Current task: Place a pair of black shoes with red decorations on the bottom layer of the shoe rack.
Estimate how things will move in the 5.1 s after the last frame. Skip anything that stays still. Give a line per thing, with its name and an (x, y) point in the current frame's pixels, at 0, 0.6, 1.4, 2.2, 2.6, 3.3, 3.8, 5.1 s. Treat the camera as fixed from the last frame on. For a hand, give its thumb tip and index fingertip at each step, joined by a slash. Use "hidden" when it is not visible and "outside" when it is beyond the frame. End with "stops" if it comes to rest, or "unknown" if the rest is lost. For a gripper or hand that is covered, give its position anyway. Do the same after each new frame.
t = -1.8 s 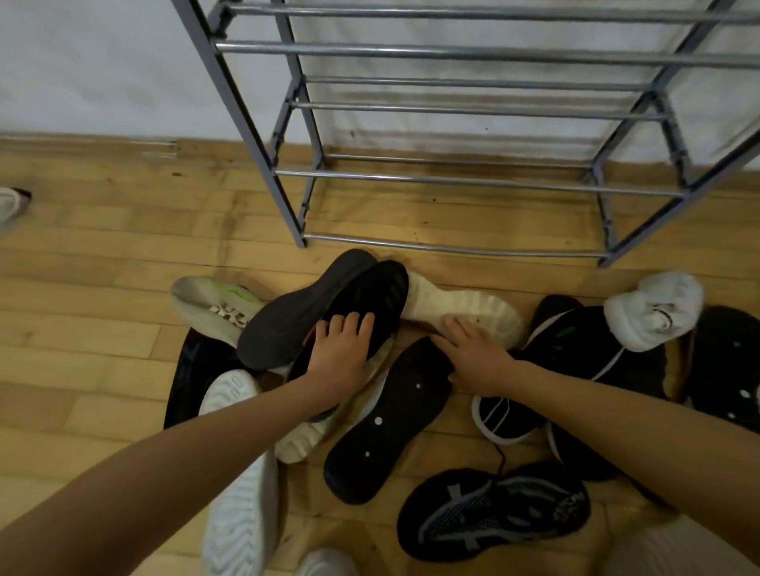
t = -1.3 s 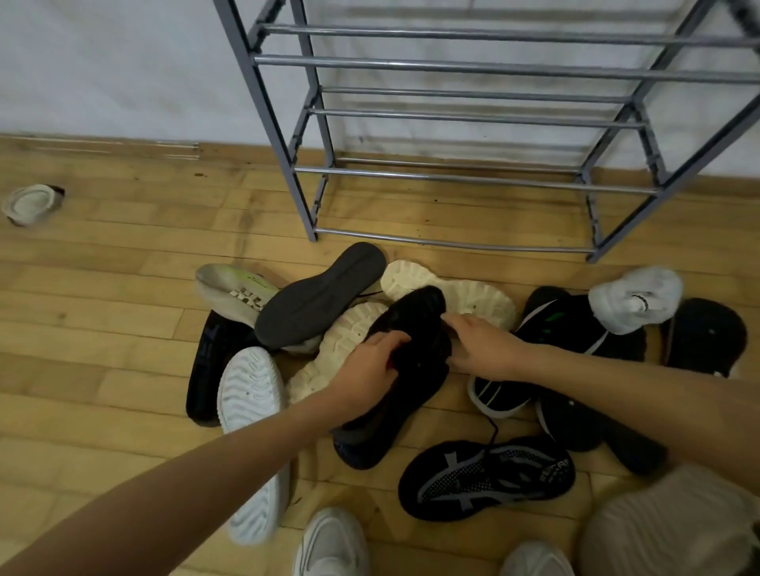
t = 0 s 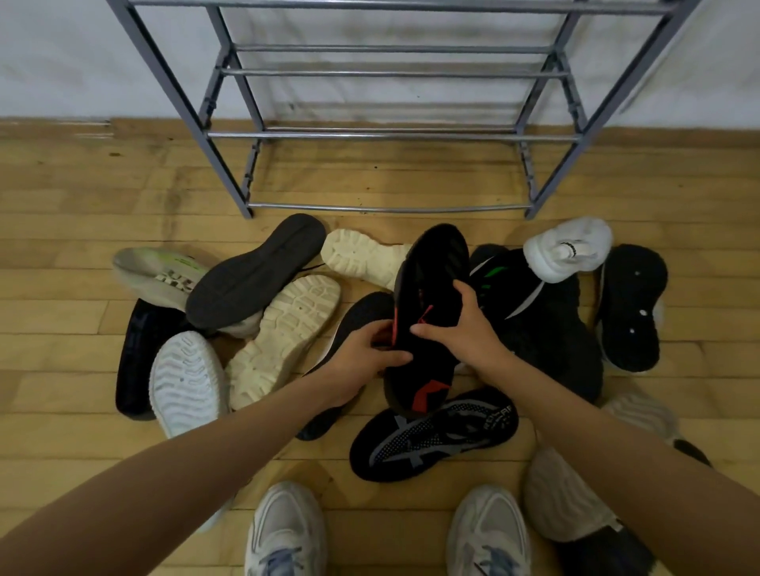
black shoe with red tabs: (427, 315) (290, 334) (316, 338) (530, 376) (522, 367) (521, 365) (494, 342) (338, 310)
black shoe with red tabs: (617, 544) (617, 544) (617, 544) (617, 544) (617, 544) (619, 521) (620, 391) (448, 308)
beige shoe with lime stripe: (588, 475) (588, 475) (588, 475) (587, 460) (596, 409) (579, 382) stops
left hand: (410, 359)/(404, 326) (259, 367)/(267, 329) (288, 361)/(296, 330) (498, 393)/(504, 360) (488, 387)/(496, 353) (489, 389)/(492, 351) (452, 375)/(458, 337) (371, 384)/(297, 322)
right hand: (409, 325)/(450, 277) (375, 367)/(368, 327) (385, 350)/(395, 328) (607, 422)/(695, 413) (606, 381)/(635, 363) (607, 463)/(702, 483) (592, 371)/(656, 324) (419, 389)/(473, 308)

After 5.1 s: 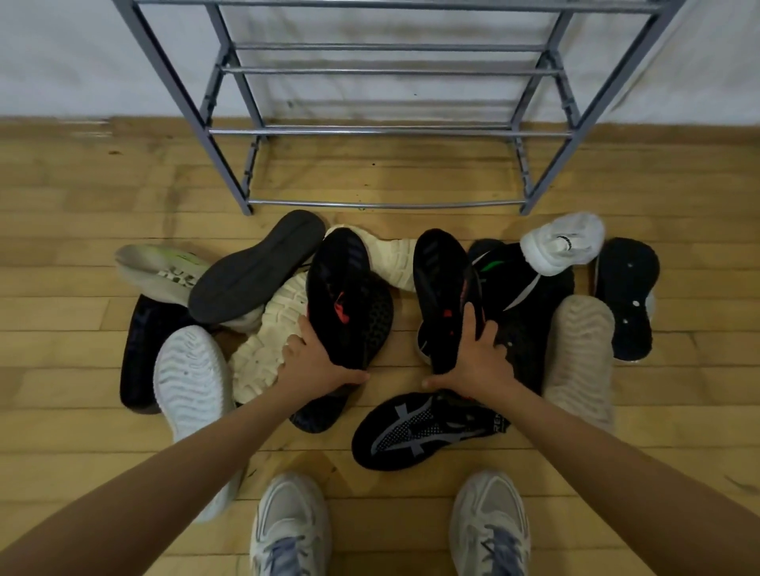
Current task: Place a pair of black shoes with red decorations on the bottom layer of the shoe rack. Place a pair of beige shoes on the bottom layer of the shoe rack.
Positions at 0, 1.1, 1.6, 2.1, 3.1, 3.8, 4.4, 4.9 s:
black shoe with red tabs: (340, 303) (294, 181) (295, 145) (290, 148) (288, 159) stops
black shoe with red tabs: (446, 299) (384, 180) (354, 147) (345, 151) (345, 160) stops
beige shoe with lime stripe: (169, 276) (169, 276) (169, 276) (169, 276) (169, 276) (169, 276) (172, 273) (187, 257)
dark shoe with grey sole: (255, 270) (255, 270) (255, 270) (255, 270) (255, 270) (255, 270) (255, 265) (238, 252)
left hand: (372, 374)/(299, 315) (315, 214)/(289, 200) (316, 186)/(277, 157) (309, 191)/(273, 163) (289, 222)/(273, 204) (304, 337)/(293, 308) (178, 286)/(159, 294) (168, 256)/(145, 247)
right hand: (419, 379)/(471, 300) (361, 213)/(393, 179) (332, 181)/(362, 155) (322, 183)/(354, 161) (333, 208)/(351, 162) (377, 285)/(382, 248) (258, 305)/(225, 260) (257, 278)/(236, 247)

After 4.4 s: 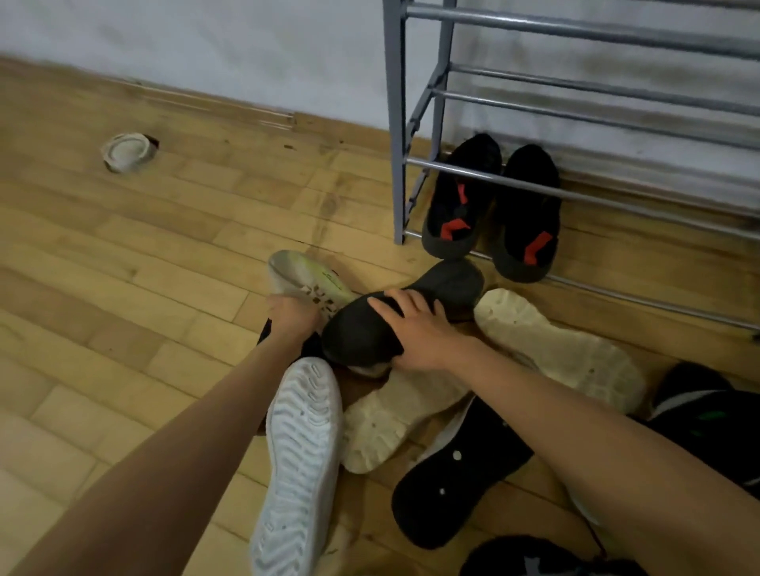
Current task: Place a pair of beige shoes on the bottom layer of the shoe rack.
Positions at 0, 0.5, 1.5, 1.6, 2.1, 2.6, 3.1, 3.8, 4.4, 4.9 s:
beige shoe with lime stripe: (311, 289) (336, 284) (523, 365) (508, 355) (461, 345) (447, 345) (461, 371) (512, 378) (528, 395) (544, 403)
beige sneaker with grey panels: (558, 350) (558, 350) (558, 350) (558, 350) (551, 349) (561, 333) (660, 446) (679, 459) (727, 480) (727, 480)
beige sneaker with grey panels: (398, 416) (398, 416) (398, 416) (398, 416) (398, 416) (398, 416) (398, 416) (398, 416) (428, 401) (447, 424)
dark shoe with grey sole: (401, 314) (401, 307) (466, 371) stops
left hand: (314, 307)/(293, 305) (321, 282)/(301, 264) (518, 388)/(497, 311) (505, 374)/(482, 301) (457, 340)/(438, 304) (432, 353)/(421, 302) (453, 372)/(436, 321) (503, 382)/(478, 329) (420, 458)/(368, 397) (459, 467)/(406, 395)
right hand: (389, 358)/(370, 296) (405, 335)/(389, 290) (550, 369)/(556, 358) (556, 354)/(548, 348) (535, 375)/(549, 311) (564, 337)/(579, 301) (653, 450)/(626, 415) (601, 383)/(595, 367) (544, 396)/(553, 373) (556, 407)/(578, 377)

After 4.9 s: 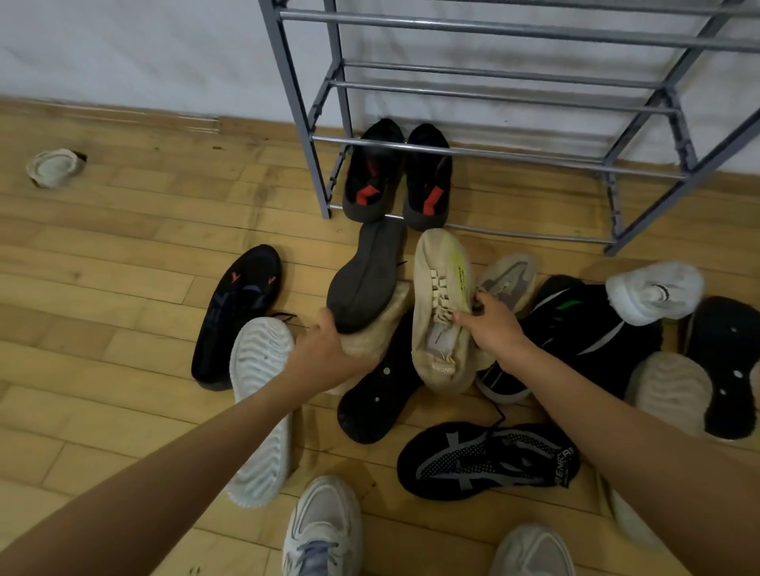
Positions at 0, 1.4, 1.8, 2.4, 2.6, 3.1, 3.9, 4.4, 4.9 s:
beige shoe with lime stripe: (443, 311) (455, 317) (407, 310) (419, 307) stops
beige sneaker with grey panels: (505, 291) (505, 291) (505, 291) (505, 291) (508, 302) (518, 308) (498, 257) (509, 189) (521, 172)
beige sneaker with grey panels: (370, 338) (398, 287) (341, 240) (517, 274) (565, 295) (579, 311) (560, 270) (562, 199) (564, 188)
left hand: (379, 363)/(336, 323) (386, 305)/(375, 311) (335, 297)/(332, 285) (489, 288)/(488, 304) (487, 319)/(476, 322) (502, 346)/(457, 303) (476, 279)/(455, 259) (495, 215)/(473, 199) (513, 204)/(495, 191)
right hand: (450, 310)/(469, 290) (469, 306)/(485, 296) (423, 309)/(428, 309) (515, 289)/(516, 279) (557, 302)/(581, 295) (552, 355)/(583, 322) (561, 304)/(574, 284) (570, 223)/(583, 207) (577, 215)/(583, 196)

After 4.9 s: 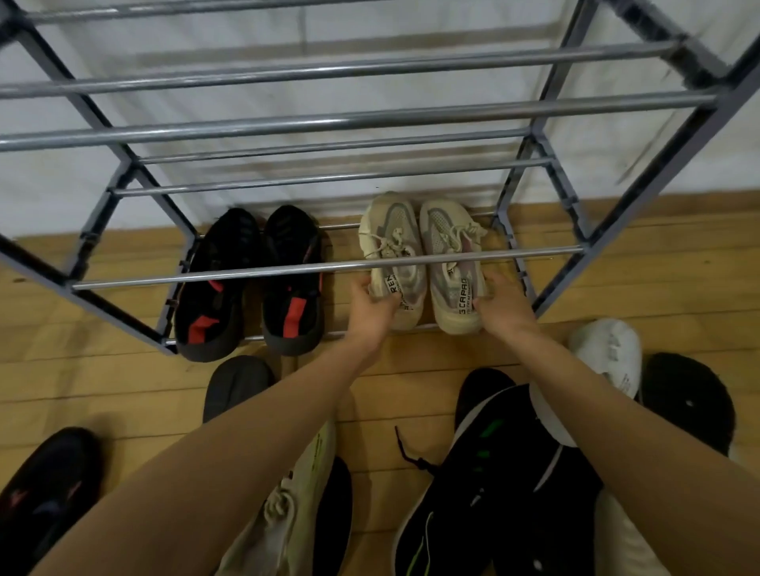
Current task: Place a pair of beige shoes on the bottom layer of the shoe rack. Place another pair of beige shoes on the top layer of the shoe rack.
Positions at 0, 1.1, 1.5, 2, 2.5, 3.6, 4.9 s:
beige shoe with lime stripe: (291, 505) (291, 505) (291, 505) (279, 521) (310, 525) (412, 546) (314, 523)
beige shoe with lime stripe: (635, 540) (635, 540) (635, 540) (635, 540) (635, 540) outside (227, 514)
left hand: (399, 297)/(376, 280) (397, 306)/(391, 289) (390, 389)/(393, 364) (302, 545)/(266, 488) outside/(318, 522) outside/(379, 525) (182, 572)/(187, 564)
right hand: (477, 297)/(479, 268) (484, 289)/(496, 266) (482, 373)/(479, 354) (452, 530)/(442, 472) (499, 571)/(488, 505) outside/(627, 527) (325, 565)/(344, 523)

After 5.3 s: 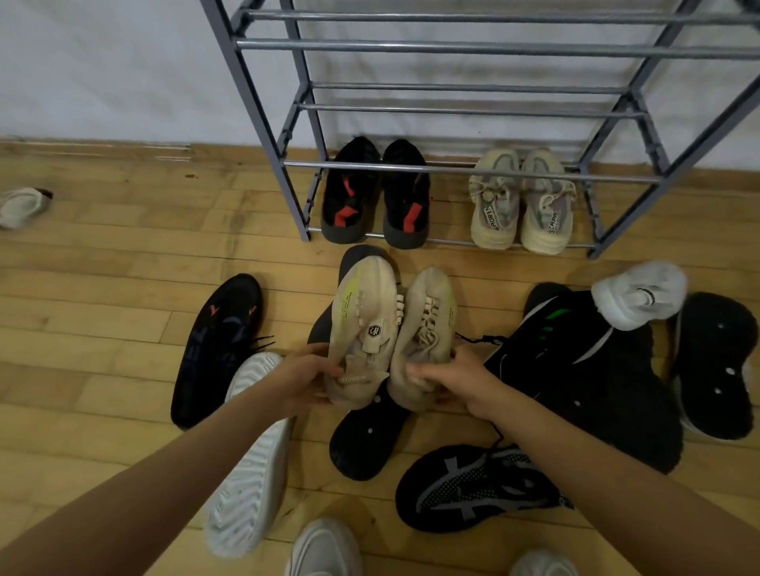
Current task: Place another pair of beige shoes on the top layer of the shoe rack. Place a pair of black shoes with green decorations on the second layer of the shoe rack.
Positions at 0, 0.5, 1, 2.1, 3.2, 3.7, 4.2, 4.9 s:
beige shoe with lime stripe: (423, 337) (438, 314) (444, 186) (396, 113) stops
beige shoe with lime stripe: (362, 333) (367, 285) (371, 176) (339, 107) (334, 115) stops
black shoe with green marks: (549, 344) (549, 344) (549, 344) (549, 344) (549, 344) (549, 344) (549, 351) (509, 364)
left hand: (346, 377)/(347, 354) (351, 350)/(349, 314) (352, 220)/(346, 205) (352, 149)/(332, 128) (375, 210)/(361, 172) (475, 308)/(470, 273) (516, 388)/(492, 342) (471, 402)/(449, 365)
right hand: (404, 370)/(415, 352) (430, 369)/(455, 324) (439, 216)/(469, 183) (386, 124)/(406, 114) (429, 166)/(439, 140) (541, 287)/(544, 264) (581, 379)/(607, 333) (520, 395)/(525, 348)

